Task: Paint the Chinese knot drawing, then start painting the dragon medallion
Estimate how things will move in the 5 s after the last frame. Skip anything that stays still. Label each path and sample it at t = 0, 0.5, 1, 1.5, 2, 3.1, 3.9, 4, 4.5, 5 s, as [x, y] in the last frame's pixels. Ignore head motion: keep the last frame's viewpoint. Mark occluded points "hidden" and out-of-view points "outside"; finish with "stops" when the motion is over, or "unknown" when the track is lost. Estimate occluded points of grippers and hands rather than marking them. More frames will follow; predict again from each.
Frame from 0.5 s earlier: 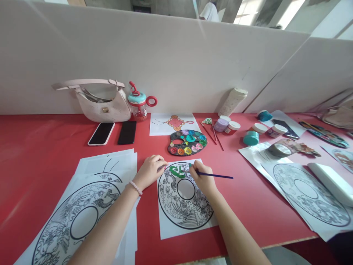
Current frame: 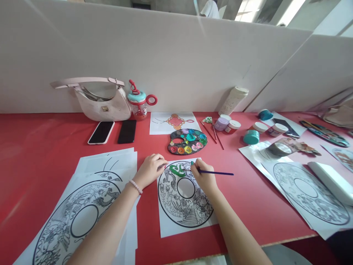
dark blue paintbrush: [211, 172] [216, 171] [214, 172] [214, 171] [214, 170] [215, 170] stops

